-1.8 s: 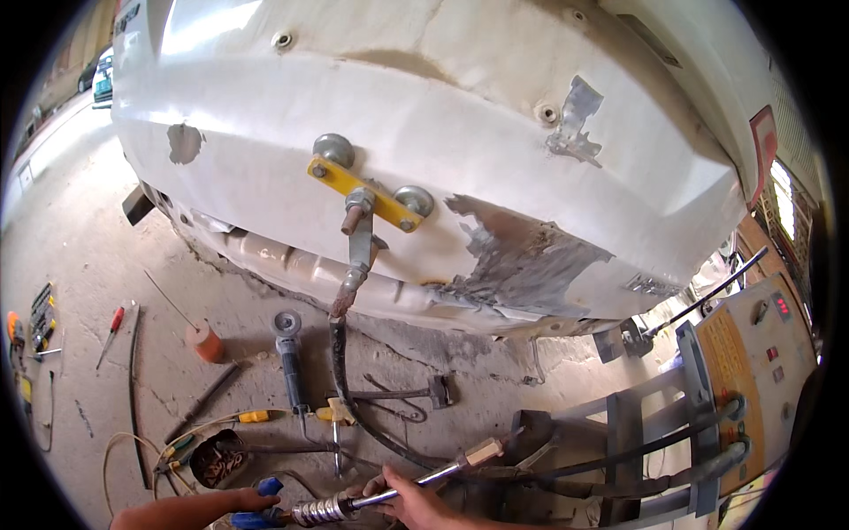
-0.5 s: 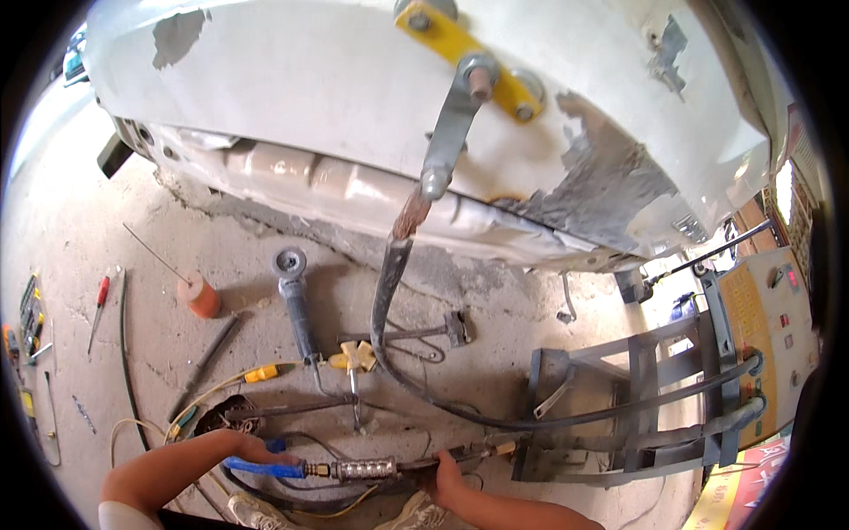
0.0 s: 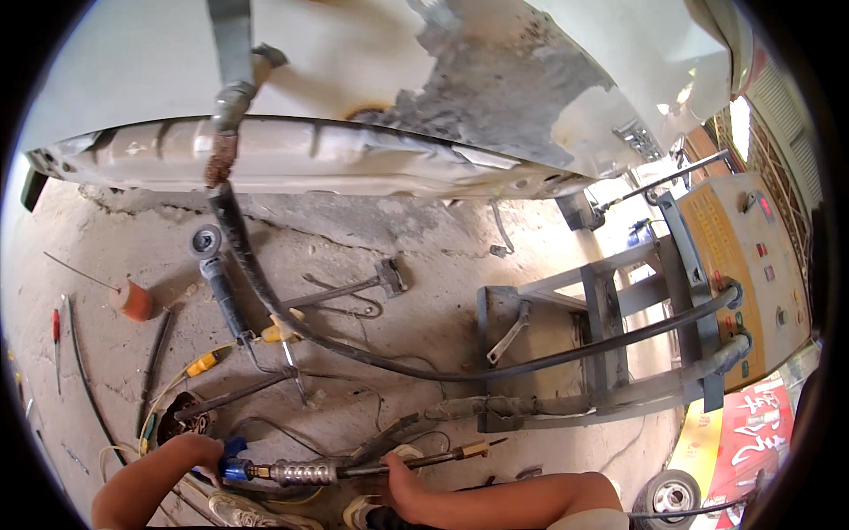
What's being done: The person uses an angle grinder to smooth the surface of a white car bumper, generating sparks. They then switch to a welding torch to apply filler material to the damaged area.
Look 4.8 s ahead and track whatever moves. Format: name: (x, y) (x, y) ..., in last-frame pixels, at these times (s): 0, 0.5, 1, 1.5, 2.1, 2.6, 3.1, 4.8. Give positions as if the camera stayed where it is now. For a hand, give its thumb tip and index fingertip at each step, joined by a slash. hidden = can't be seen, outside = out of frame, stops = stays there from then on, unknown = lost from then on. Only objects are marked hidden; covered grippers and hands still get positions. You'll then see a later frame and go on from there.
dent puller welding gun with blue grip: (332, 472) (341, 435) (343, 406) (350, 397) stops
grey angle grinder: (222, 284) (222, 284) (222, 284) (222, 284) (219, 278) (212, 333) (219, 323) hidden
body hammer with slim silver head: (255, 387) (255, 387) (255, 387) (262, 388) (258, 393) (273, 420) stops
left hand: (222, 493)/(214, 454) (236, 482)/(220, 464) (336, 445)/(320, 461) (283, 395)/(268, 397) (250, 316)/(237, 318) (235, 348)/(239, 355) (237, 343)/(241, 349) unknown
right hand: (383, 460)/(359, 470) (383, 413)/(371, 424) (404, 367)/(407, 367) (310, 385)/(318, 368) (280, 406)/(288, 388) (241, 387)/(254, 393) (335, 382)/(345, 368) (371, 440)/(370, 429)

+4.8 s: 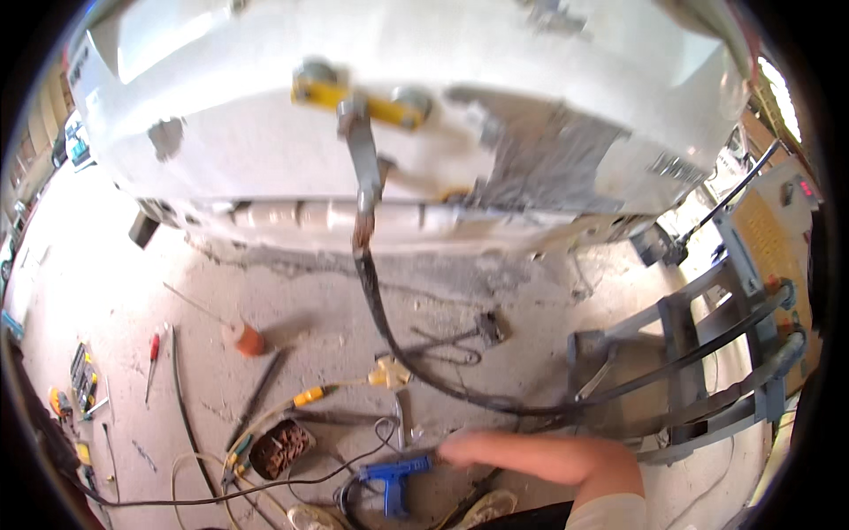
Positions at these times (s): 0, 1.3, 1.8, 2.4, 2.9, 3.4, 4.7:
grey angle grinder: hidden (567, 306) (572, 279) (509, 250) (484, 236) (497, 221) (529, 216)
right hand: (456, 469)/(456, 460) (478, 423)/(455, 340) (500, 374)/(494, 342) (445, 335)/(451, 315) (428, 325)/(438, 305) (437, 323)/(442, 305) (456, 312)/(461, 294)

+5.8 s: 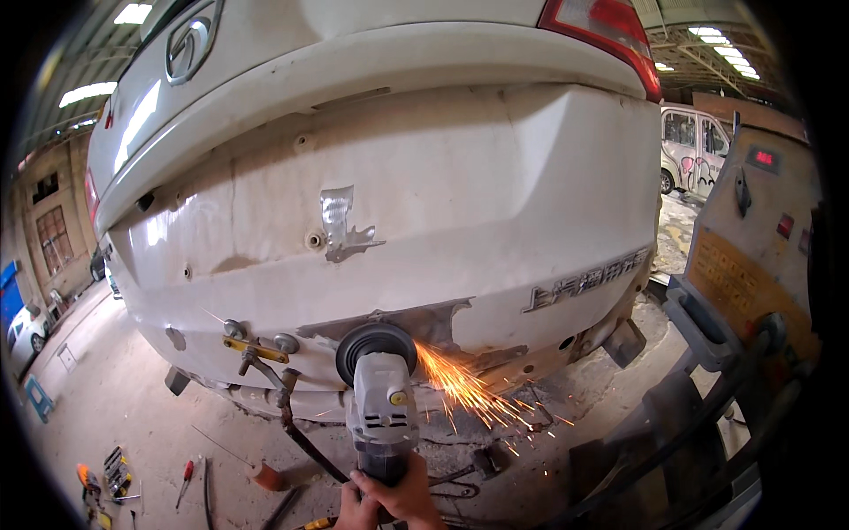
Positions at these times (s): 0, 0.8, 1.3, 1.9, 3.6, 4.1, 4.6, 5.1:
grey angle grinder: (381, 411) (392, 404) (370, 416) (387, 427) (404, 416) (396, 427) (398, 449) (414, 432)
left hand: (379, 484)/(389, 474) (373, 479)/(386, 477) (378, 488)/(390, 477) (386, 494)/(394, 490) (406, 488)/(424, 474) (402, 494)/(420, 491) (414, 505)/(425, 503) (417, 503)/(428, 501)
right hand: (358, 467)/(369, 456) (358, 469)/(369, 456) (353, 471)/(362, 463) (363, 481)/(376, 470) (366, 478)/(392, 458) (365, 483)/(388, 463) (371, 492)/(395, 474) (380, 487)/(396, 474)

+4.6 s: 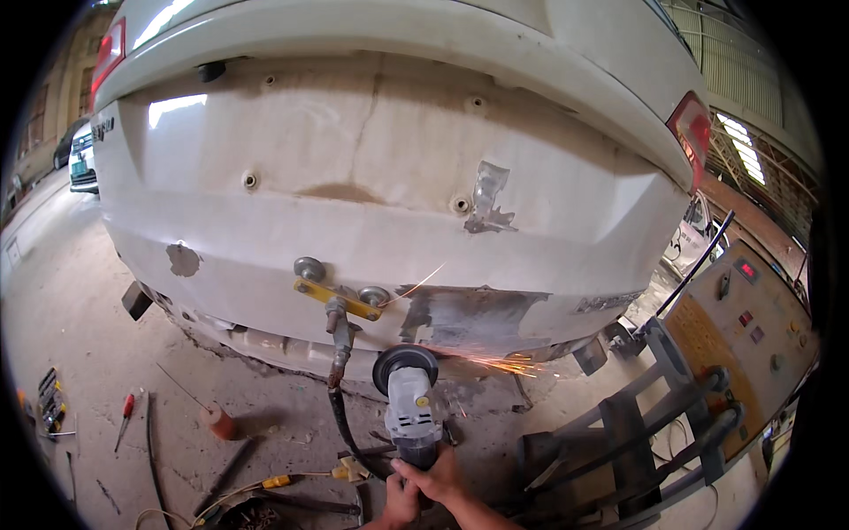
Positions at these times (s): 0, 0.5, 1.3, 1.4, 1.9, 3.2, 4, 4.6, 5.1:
grey angle grinder: (413, 415) (428, 400) (422, 416) (421, 415) (439, 401) (415, 387) (410, 411) (408, 412) (400, 412)
left hand: (421, 471)/(422, 469) (425, 469)/(421, 467) (428, 479)/(426, 476) (427, 477)/(425, 474) (427, 472)/(420, 468) (416, 462)/(424, 443) (415, 466)/(419, 465) (412, 467)/(413, 469) (407, 465)/(409, 466)
right hand: (399, 458)/(412, 439) (405, 453)/(412, 440) (407, 462)/(414, 449) (407, 460)/(414, 448) (410, 456)/(415, 442) (393, 448)/(408, 424) (395, 461)/(403, 444) (392, 456)/(400, 446) (386, 451)/(394, 444)

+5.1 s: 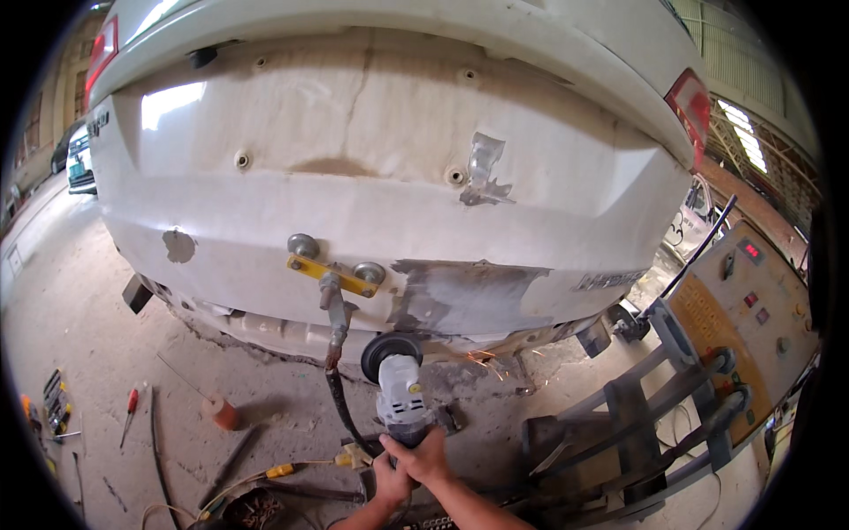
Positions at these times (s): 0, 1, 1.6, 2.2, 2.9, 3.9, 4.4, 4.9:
grey angle grinder: (401, 395) (387, 397) (388, 388) (412, 390) (406, 389) (417, 352) (405, 375) (429, 347)
left hand: (409, 449)/(411, 450) (421, 459)/(406, 436) (421, 456)/(411, 437) (417, 441)/(416, 436) (413, 442)/(412, 429) (423, 419)/(423, 414) (428, 424)/(425, 421) (419, 412)/(414, 402)
right hand: (387, 435)/(395, 428) (377, 433)/(399, 415) (376, 429)/(399, 411) (395, 429)/(404, 418) (392, 427)/(403, 413) (389, 404)/(418, 382) (394, 415)/(414, 391) (402, 393)/(407, 387)

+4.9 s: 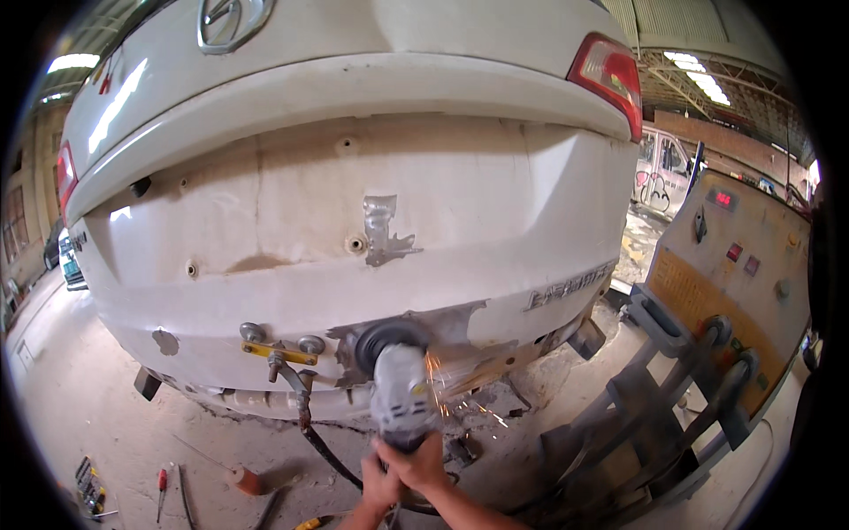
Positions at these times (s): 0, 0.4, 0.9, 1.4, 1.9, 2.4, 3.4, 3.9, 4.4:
grey angle grinder: (401, 394) (407, 373) (343, 389) (427, 365) (385, 391) (422, 374) (432, 385) (411, 402) (449, 388)
left hand: (403, 454)/(402, 445) (385, 448)/(384, 446) (378, 452)/(365, 428) (400, 443)/(388, 442) (398, 452)/(389, 438) (398, 450)/(389, 432) (406, 453)/(388, 443) (419, 454)/(398, 440) (420, 453)/(392, 427)
right hand: (379, 440)/(385, 434) (366, 430)/(373, 423) (347, 438)/(357, 422) (394, 419)/(397, 414) (388, 435)/(391, 429) (397, 427)/(399, 424) (406, 431)/(408, 419) (404, 438)/(407, 425) (420, 427)/(421, 416)

